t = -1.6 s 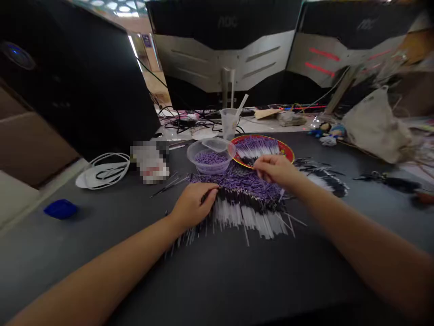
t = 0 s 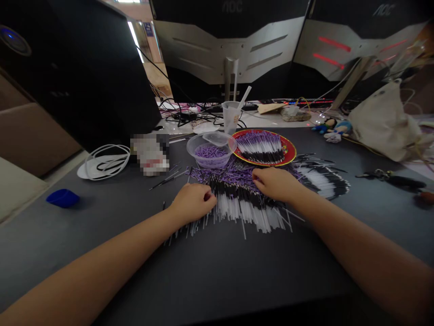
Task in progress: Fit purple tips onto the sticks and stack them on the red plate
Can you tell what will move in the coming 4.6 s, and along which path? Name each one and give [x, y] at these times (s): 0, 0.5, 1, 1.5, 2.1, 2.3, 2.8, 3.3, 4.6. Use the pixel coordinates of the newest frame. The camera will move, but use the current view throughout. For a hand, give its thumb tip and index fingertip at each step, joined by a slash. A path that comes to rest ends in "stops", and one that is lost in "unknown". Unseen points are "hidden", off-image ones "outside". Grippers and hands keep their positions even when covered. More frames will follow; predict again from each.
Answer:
thin clear stick with black end: hidden hidden [209, 188] [225, 192] [224, 192] [225, 193] [225, 196] [225, 195] hidden
left hand: [213, 196]/[205, 203] [214, 186]/[210, 197] [213, 188]/[218, 188] [222, 196]/[221, 193] [221, 194]/[219, 194] [222, 196]/[220, 196] [222, 198]/[222, 196] [222, 197]/[220, 198] [211, 183]/[214, 182]
right hand: [256, 180]/[257, 183] [255, 177]/[254, 178] [248, 182]/[243, 179] [235, 193]/[231, 193] [235, 194]/[229, 193] [236, 193]/[231, 193] [235, 196]/[230, 196] [236, 195]/[232, 195] [232, 194]/[228, 192]

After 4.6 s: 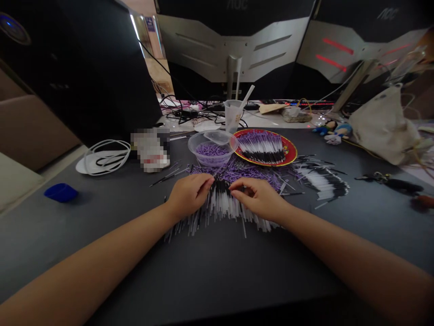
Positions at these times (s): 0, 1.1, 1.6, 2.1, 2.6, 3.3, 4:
left hand: [213, 182]/[215, 181] [210, 177]/[214, 176] [210, 177]/[213, 176] [218, 190]/[221, 188] [223, 193]/[227, 186] [222, 192]/[224, 189] [220, 192]/[226, 186]
right hand: [233, 193]/[229, 190] [208, 211]/[207, 206] [205, 213]/[206, 213] [228, 190]/[224, 184] [230, 191]/[228, 189] [233, 192]/[231, 192] [237, 181]/[241, 177]

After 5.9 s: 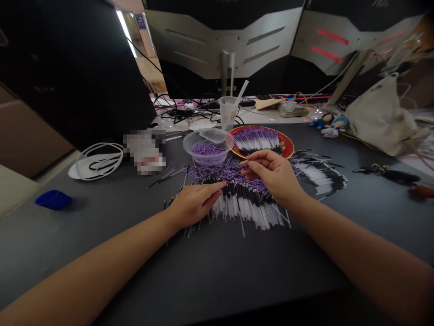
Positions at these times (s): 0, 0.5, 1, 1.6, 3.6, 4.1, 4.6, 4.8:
thin clear stick with black end: [241, 167] [236, 175] [228, 186] [246, 171] hidden hidden hidden hidden
left hand: [219, 196]/[226, 184] [219, 195]/[225, 184] [218, 195]/[224, 186] [204, 175]/[208, 172] [213, 190]/[220, 183] [210, 187]/[216, 180] [185, 216]/[181, 184] [194, 243]/[183, 197]
right hand: [249, 162]/[249, 161] [243, 170]/[244, 168] [232, 186]/[233, 184] [247, 173]/[248, 174] unknown

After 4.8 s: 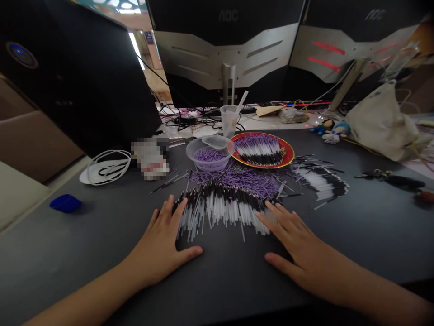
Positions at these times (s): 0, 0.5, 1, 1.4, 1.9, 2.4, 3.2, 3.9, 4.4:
pile of clear sticks with black ends: [229, 208] [228, 208] [230, 214] [232, 218] [230, 215] stops
left hand: [196, 248]/[186, 202] [235, 224]/[225, 190] [237, 238]/[228, 197] [239, 239]/[229, 197] [238, 234]/[228, 196] [216, 202]/[214, 194] [205, 207]/[195, 213] [203, 205]/[198, 210] [202, 187]/[200, 191]
right hand: [270, 253]/[259, 215] [248, 232]/[233, 202] [244, 253]/[228, 201] [238, 245]/[228, 202] [240, 233]/[228, 201] [248, 191]/[243, 187] [239, 190]/[238, 190] [222, 190]/[220, 190] [228, 187]/[221, 187]

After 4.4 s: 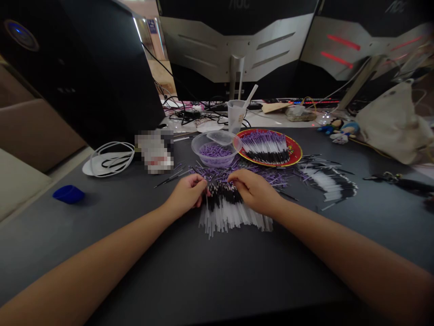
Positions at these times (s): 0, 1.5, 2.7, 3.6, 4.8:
left hand: [207, 181]/[205, 186] [216, 189]/[217, 190] [216, 190]/[217, 192] [216, 190]/[219, 193] [197, 172]/[194, 174]
right hand: [235, 183]/[227, 183] [239, 167]/[236, 168] [241, 166]/[239, 169] [240, 167]/[238, 171] [224, 189]/[222, 186]

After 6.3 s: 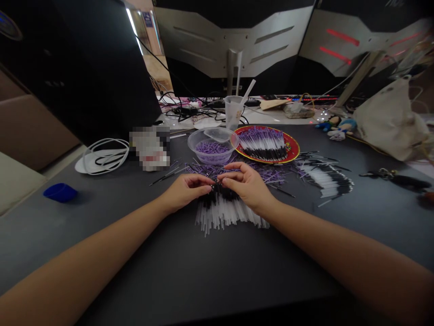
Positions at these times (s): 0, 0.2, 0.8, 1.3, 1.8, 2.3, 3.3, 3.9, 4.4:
thin stick with purple tip: [216, 182] [216, 183] [222, 170] [209, 176] [224, 201] [248, 150] [283, 143] [284, 146] hidden
left hand: [212, 189]/[214, 183] [212, 189]/[215, 183] [207, 181]/[204, 179] [195, 168]/[193, 164] [213, 181]/[212, 179] [208, 174]/[208, 175] [209, 175]/[205, 184] [209, 176]/[206, 185] [208, 180]/[202, 189]
right hand: [222, 180]/[227, 169] [222, 184]/[224, 170] [243, 159]/[244, 160] [229, 186]/[223, 180] [216, 188]/[217, 192] [246, 150]/[248, 156] [285, 140]/[286, 141] [286, 149]/[287, 153] [289, 175]/[289, 176]

